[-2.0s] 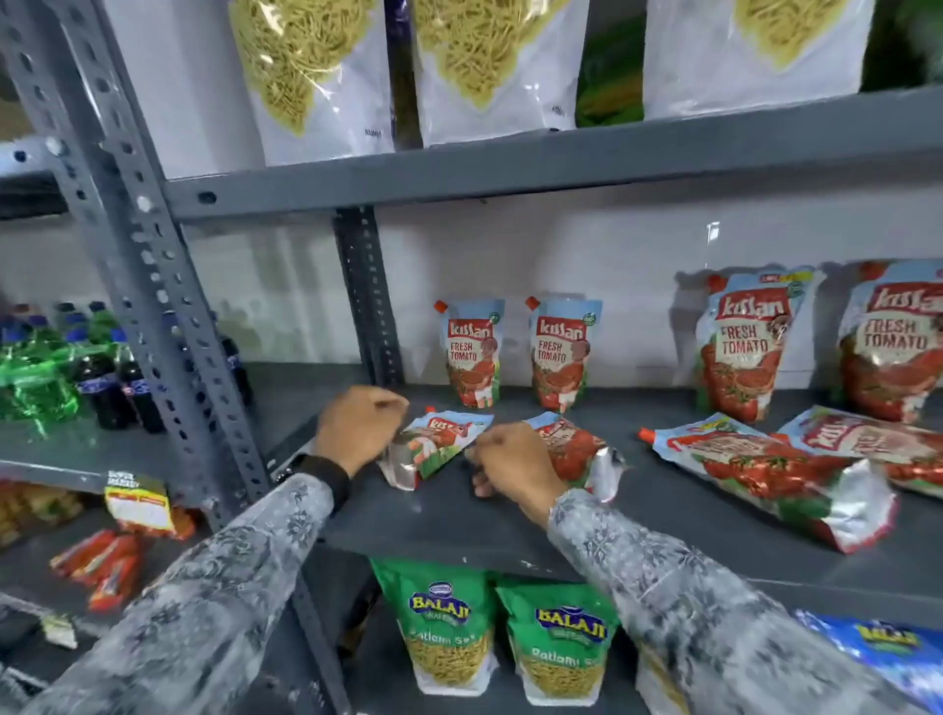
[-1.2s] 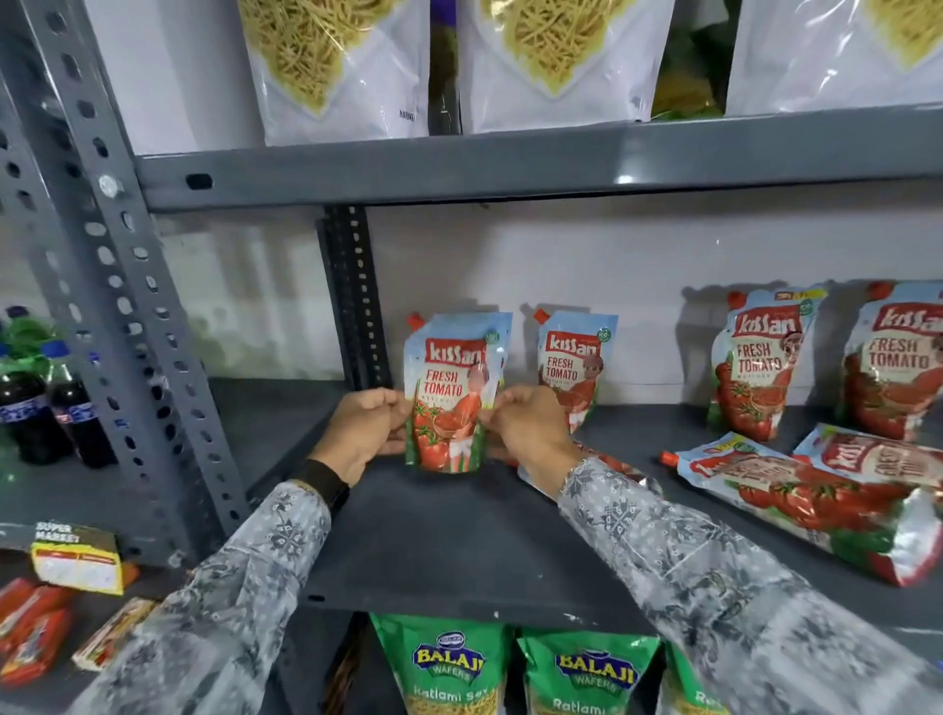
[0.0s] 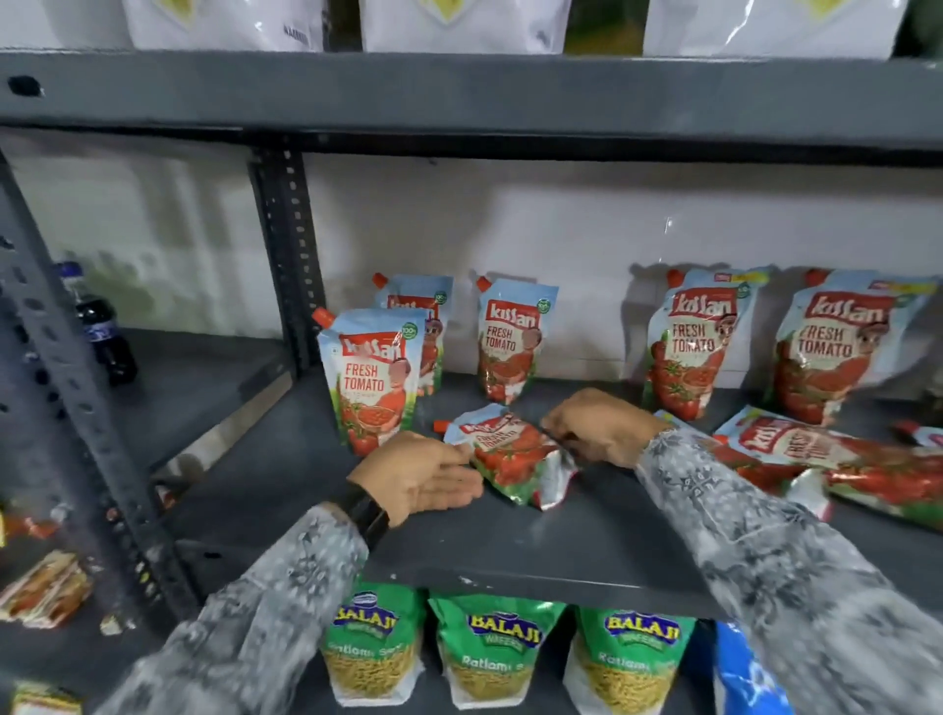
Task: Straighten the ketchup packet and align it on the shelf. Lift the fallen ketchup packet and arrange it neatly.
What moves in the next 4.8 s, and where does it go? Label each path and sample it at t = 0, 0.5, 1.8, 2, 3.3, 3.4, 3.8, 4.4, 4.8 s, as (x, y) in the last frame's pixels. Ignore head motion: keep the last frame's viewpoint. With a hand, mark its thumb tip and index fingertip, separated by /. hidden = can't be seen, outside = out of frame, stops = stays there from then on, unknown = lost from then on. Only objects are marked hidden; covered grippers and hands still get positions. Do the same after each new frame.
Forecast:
small Kissan ketchup pouch: (511, 454) (524, 395) (499, 399) stops
large Kissan ketchup pouch: (744, 466) (744, 466) (744, 466) (744, 466) (702, 394) (702, 393) (712, 390) stops
large Kissan ketchup pouch: (840, 461) (840, 461) (840, 461) (840, 461) (840, 461) (840, 461) (840, 461) (837, 464) (913, 357)
left hand: (472, 452)/(473, 466) (466, 407)/(479, 403) (622, 464)/(619, 455) (677, 473)/(672, 482) (636, 414)/(661, 401) (642, 418)/(660, 403) (738, 427)/(735, 422) (811, 468)/(794, 463) (850, 359)/(869, 347)
right hand: (550, 434)/(546, 443) (553, 395)/(553, 391) (758, 387)/(743, 393) (771, 453)/(776, 463) (760, 410)/(760, 411) (758, 411)/(753, 410) (915, 378)/(891, 369) (891, 431)/(859, 424) outside

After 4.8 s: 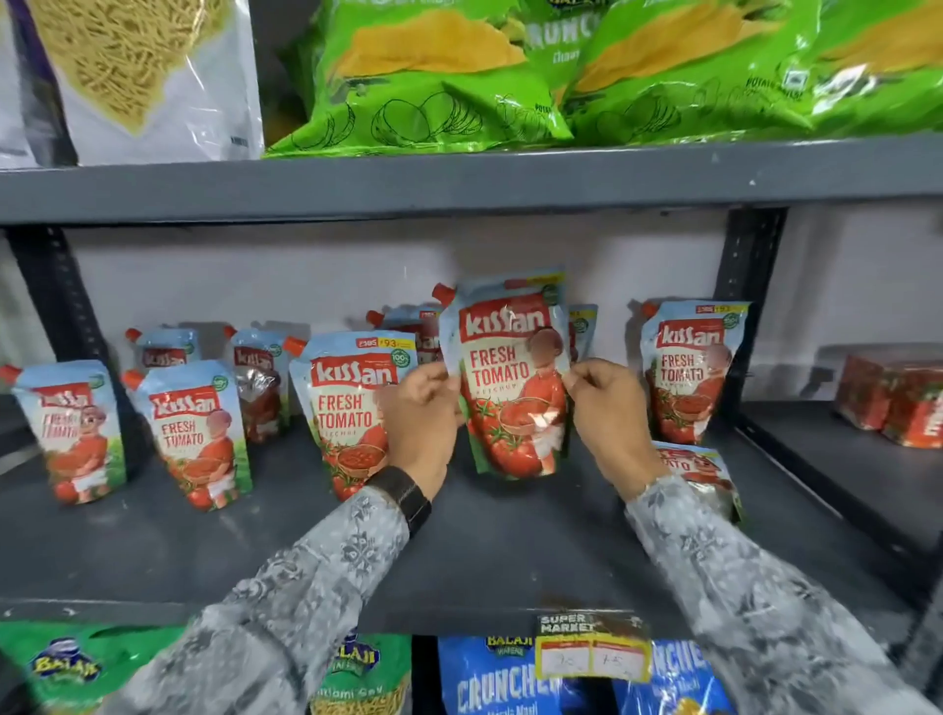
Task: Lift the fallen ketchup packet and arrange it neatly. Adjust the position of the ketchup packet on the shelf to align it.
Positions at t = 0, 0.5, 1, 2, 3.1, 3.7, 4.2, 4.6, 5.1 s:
large Kissan ketchup pouch: (510, 376) (525, 416) stops
large Kissan ketchup pouch: (700, 478) (700, 478) (700, 478) (685, 482) (726, 419) (747, 422) (760, 424) stops
left hand: (452, 381)/(458, 370) (470, 416)/(472, 405) (602, 476)/(618, 481) (647, 482)/(656, 470) (689, 420)/(709, 416) (717, 421)/(730, 419) (716, 438)/(705, 426) (498, 440)/(498, 434) (488, 410)/(507, 411)
right hand: (567, 374)/(553, 383) (578, 428)/(564, 420) (730, 421)/(705, 406) (750, 486)/(737, 475) (793, 416)/(756, 417) (808, 423)/(780, 415) (838, 421)/(842, 411) (629, 435)/(622, 437) (571, 424)/(551, 429)

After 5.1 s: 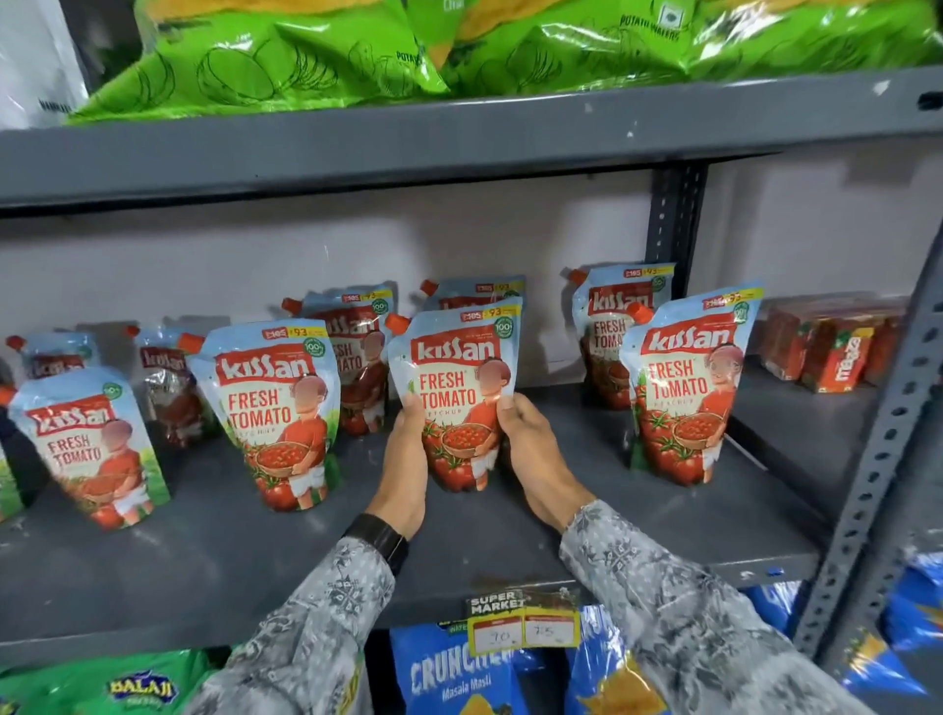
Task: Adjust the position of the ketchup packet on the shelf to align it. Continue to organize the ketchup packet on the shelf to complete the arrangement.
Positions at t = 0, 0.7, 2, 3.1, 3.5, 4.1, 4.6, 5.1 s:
large Kissan ketchup pouch: (271, 413) (271, 413) (271, 413) (327, 411) (329, 413) (320, 413) stops
large Kissan ketchup pouch: (458, 394) (494, 398) (512, 403) stops
left hand: (415, 395)/(438, 393) (450, 400)/(477, 396) (205, 465)/(208, 446) (277, 417)/(314, 409) (280, 418)/(311, 406) (203, 492)/(214, 467) (19, 453)/(70, 438) (49, 447)/(81, 436)
right hand: (502, 401)/(482, 408) (550, 407)/(521, 399) (323, 456)/(333, 454) (377, 408)/(353, 399) (379, 412)/(356, 405) (356, 456)/(335, 479) (145, 439)/(161, 431) (95, 445)/(92, 450)

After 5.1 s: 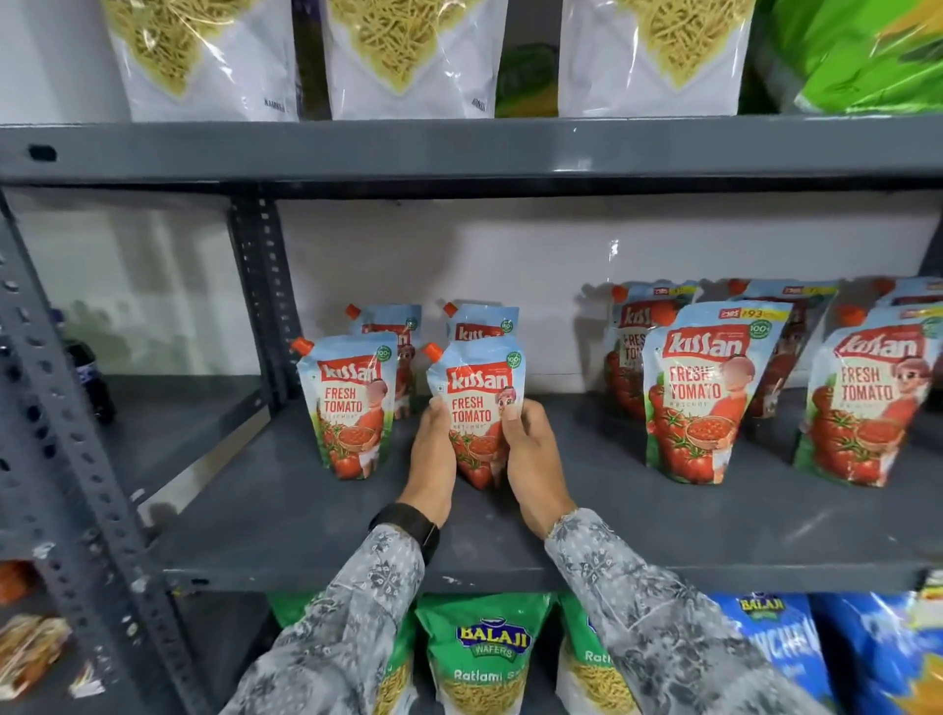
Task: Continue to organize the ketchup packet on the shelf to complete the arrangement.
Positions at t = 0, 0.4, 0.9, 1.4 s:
small Kissan ketchup pouch: (349, 404) (349, 404) (349, 404) (368, 412)
left hand: (438, 403)/(458, 396) (443, 402)/(465, 401) (298, 395)/(326, 393) (331, 406)/(353, 404)
right hand: (511, 402)/(497, 408) (519, 405)/(509, 405) (366, 399)/(379, 392) (389, 409)/(382, 413)

